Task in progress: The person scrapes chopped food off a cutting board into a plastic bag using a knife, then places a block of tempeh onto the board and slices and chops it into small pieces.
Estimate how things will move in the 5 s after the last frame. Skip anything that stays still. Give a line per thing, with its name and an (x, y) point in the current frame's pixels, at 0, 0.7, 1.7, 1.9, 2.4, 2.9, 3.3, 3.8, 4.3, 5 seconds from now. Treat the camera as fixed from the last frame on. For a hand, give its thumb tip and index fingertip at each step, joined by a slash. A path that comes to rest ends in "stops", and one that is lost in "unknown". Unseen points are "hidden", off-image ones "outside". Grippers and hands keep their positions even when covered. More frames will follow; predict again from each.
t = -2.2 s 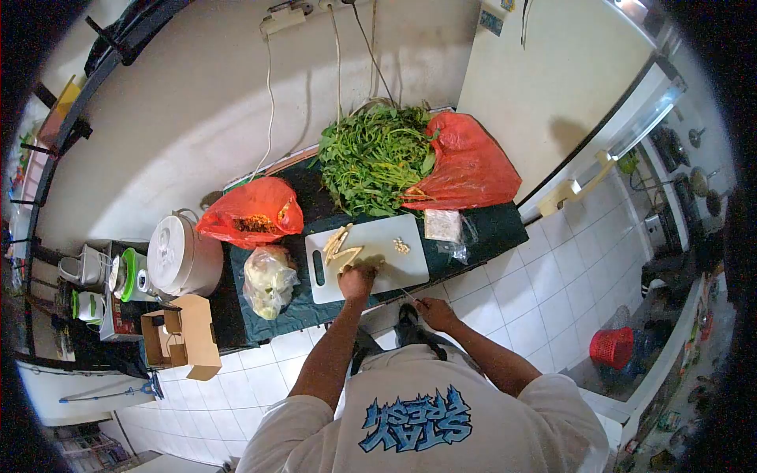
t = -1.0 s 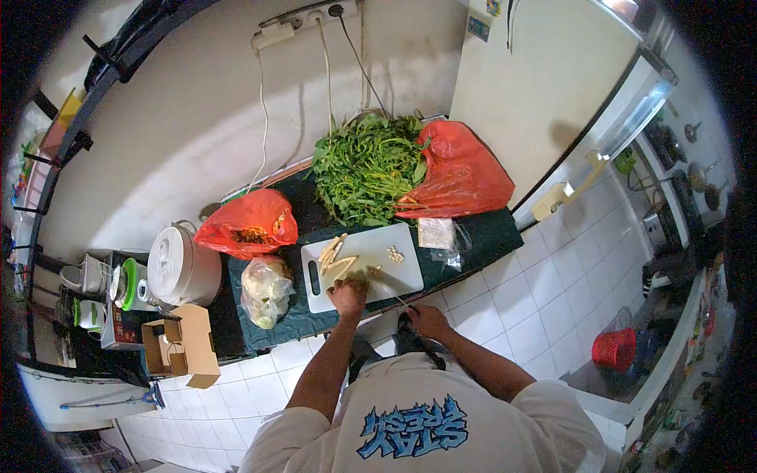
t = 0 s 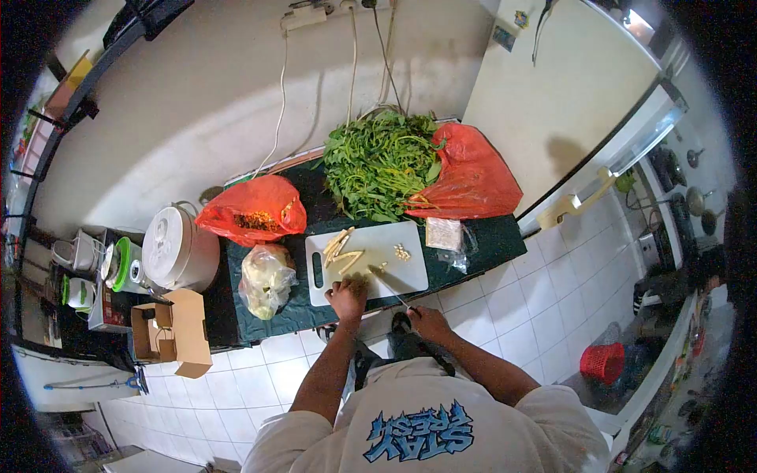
kitchen knife: (395, 293) (396, 300) (383, 305) (386, 300) (380, 310) (387, 303) (391, 289) (401, 282) (401, 286) (385, 277)
left hand: (363, 285)/(359, 283) (361, 285)/(355, 284) (355, 292)/(350, 289) (353, 294)/(350, 292) (354, 292)/(348, 291) (349, 285)/(346, 283) (339, 288)/(337, 285) (347, 284)/(340, 278) (362, 279)/(358, 275) (363, 284)/(364, 276)
right hand: (409, 311)/(417, 316) (411, 315)/(419, 319) (396, 324)/(402, 324) (399, 320)/(406, 323) (393, 326)/(403, 331) (397, 321)/(407, 326) (400, 311)/(407, 315) (416, 307)/(424, 306) (414, 312)/(422, 312) (402, 297)/(412, 298)

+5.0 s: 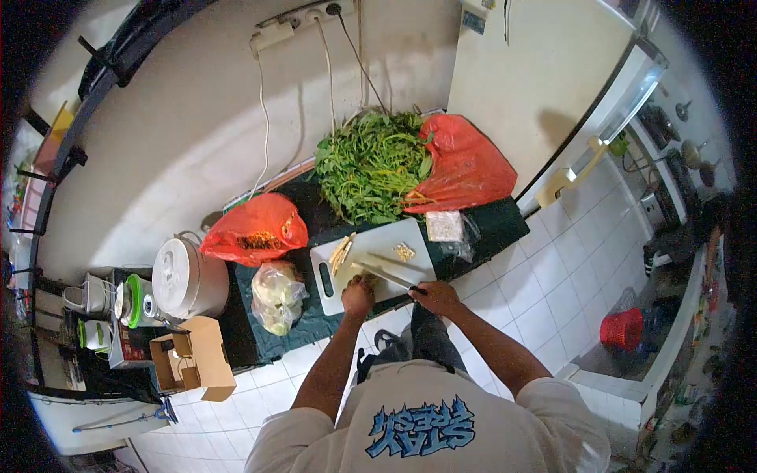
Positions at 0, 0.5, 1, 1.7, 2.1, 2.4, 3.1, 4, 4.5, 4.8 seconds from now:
kitchen knife: (392, 278) (397, 273) (405, 275) (409, 300) (409, 299) (403, 287) (404, 290) (403, 285) (399, 289) (400, 291)
baby corn cob: (363, 271) (366, 261) (375, 267) (376, 276) (378, 274) (376, 276) (376, 276) (372, 280) stops
left hand: (371, 287)/(371, 279) (345, 289)/(343, 278) (374, 271)/(370, 263) (377, 280)/(375, 274) (378, 279)/(377, 275) (378, 279)/(376, 278) (378, 280)/(374, 278) (379, 284)/(374, 282) (374, 285)/(368, 286) (373, 288)/(370, 286)
right hand: (412, 295)/(421, 294) (417, 287)/(427, 287) (424, 296)/(428, 295) (419, 313)/(429, 318) (419, 313)/(425, 317) (414, 306)/(417, 301) stops

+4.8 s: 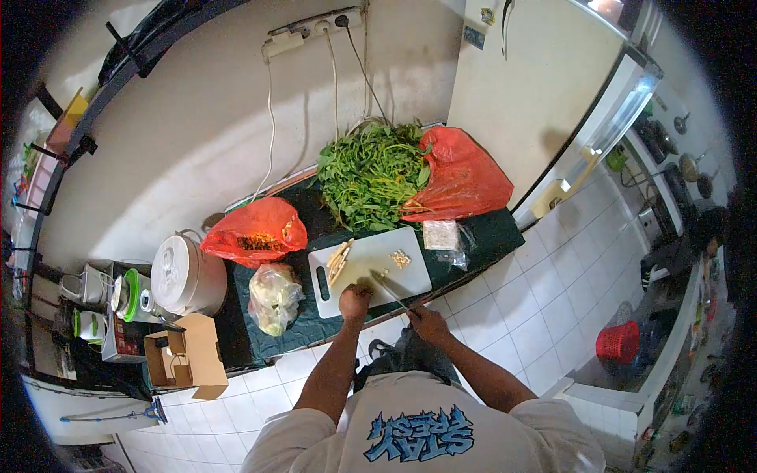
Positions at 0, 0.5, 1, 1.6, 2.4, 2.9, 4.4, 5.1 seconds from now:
kitchen knife: (395, 296) (392, 303) (389, 299) (386, 303) (384, 298) (383, 300) (404, 280) (429, 282)
left hand: (369, 292)/(365, 290) (366, 294)/(357, 295) (364, 298)/(360, 295) (360, 298)/(356, 296) (359, 299)/(354, 297) (358, 297)/(353, 297) (332, 293)/(333, 292) (398, 258)/(377, 247)
right hand: (408, 312)/(412, 310) (405, 320)/(413, 322) (400, 318)/(410, 321) (398, 321)/(409, 325) (395, 323)/(405, 323) (396, 320)/(404, 324) (411, 300)/(418, 305) (440, 306)/(448, 306)

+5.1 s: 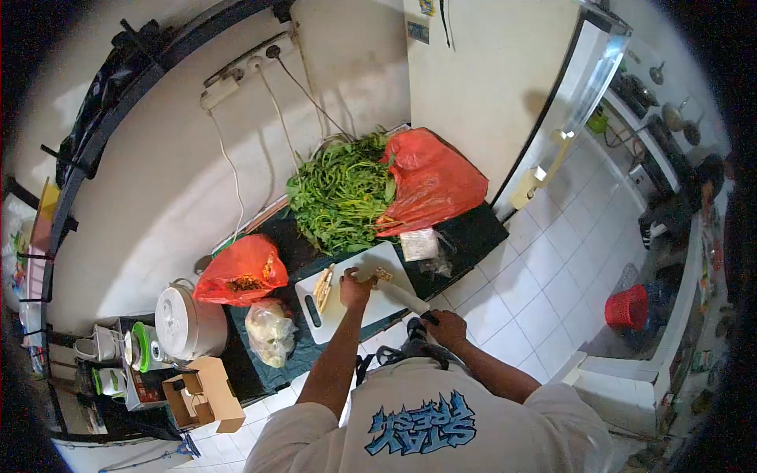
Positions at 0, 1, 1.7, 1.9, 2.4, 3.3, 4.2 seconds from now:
kitchen knife: (409, 299) (413, 291) (401, 303) (395, 306) (396, 309) (392, 309) (391, 313)
baby corn cob: hidden (335, 297) (359, 299) (361, 295) (364, 296) (359, 297) (356, 304)
left hand: (377, 279)/(355, 270) (341, 300)/(329, 291) (363, 306)/(354, 297) (365, 298)/(359, 293) (364, 298)/(361, 298) (359, 300)/(356, 302) (357, 307)/(353, 308)
right hand: (424, 322)/(433, 319) (432, 312)/(438, 308) (415, 316)/(423, 317) (411, 319)/(421, 321) (408, 321)/(414, 317) (404, 318)/(411, 318) (405, 323)/(414, 326)

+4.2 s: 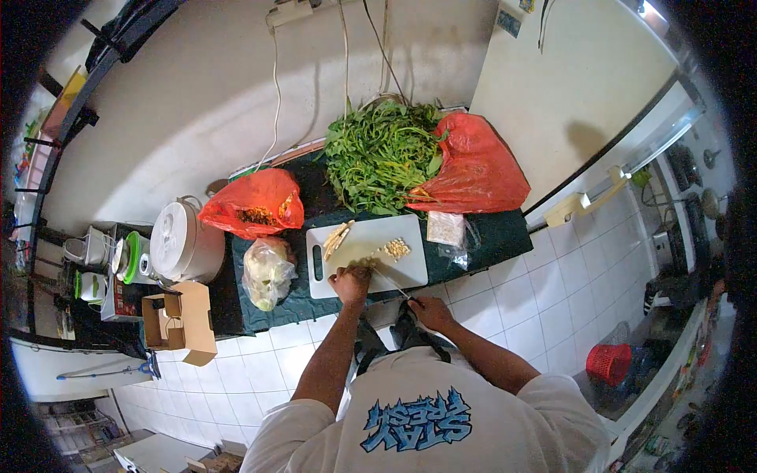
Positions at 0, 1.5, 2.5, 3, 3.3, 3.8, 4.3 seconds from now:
kitchen knife: (399, 289) (389, 294) (383, 299) (383, 302) (382, 298) (380, 305) (380, 305)
baby corn cob: (365, 268) (357, 274) (355, 278) (354, 279) (351, 280) stops
left hand: (367, 272)/(361, 272) (360, 278)/(356, 275) (354, 281)/(352, 276) (355, 282)/(351, 277) (353, 283)/(348, 283) stops
right hand: (410, 303)/(417, 308) (402, 312)/(411, 313) (398, 317)/(406, 321) (396, 321)/(405, 324) (396, 315)/(403, 320) (393, 320)/(403, 323) (392, 322)/(401, 323)

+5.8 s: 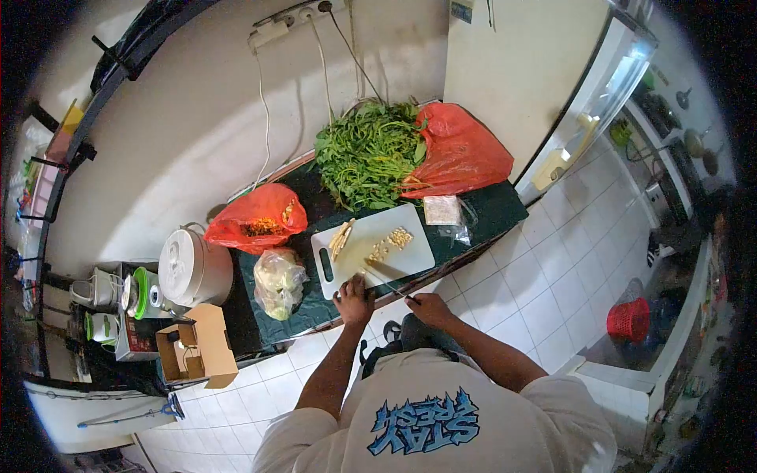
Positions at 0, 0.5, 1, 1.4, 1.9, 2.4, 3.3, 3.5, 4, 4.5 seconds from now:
kitchen knife: (392, 286) (399, 271) (398, 271) (415, 274) (418, 262) (400, 263) (400, 258) (400, 262) (398, 255) (397, 253)
baby corn cob: hidden hidden (339, 242) (339, 239) (354, 261) (368, 253) stops
left hand: (371, 294)/(362, 277) (363, 294)/(355, 281) (347, 267)/(336, 255) (343, 252)/(337, 245) (357, 276)/(349, 264) (371, 258)/(367, 252) (374, 255)/(368, 255) stops
right hand: (407, 300)/(416, 307) (412, 289)/(420, 290) (412, 286)/(419, 288) (424, 277)/(430, 285) (429, 271)/(430, 274) (417, 284)/(421, 280) (415, 276)/(422, 277) stops

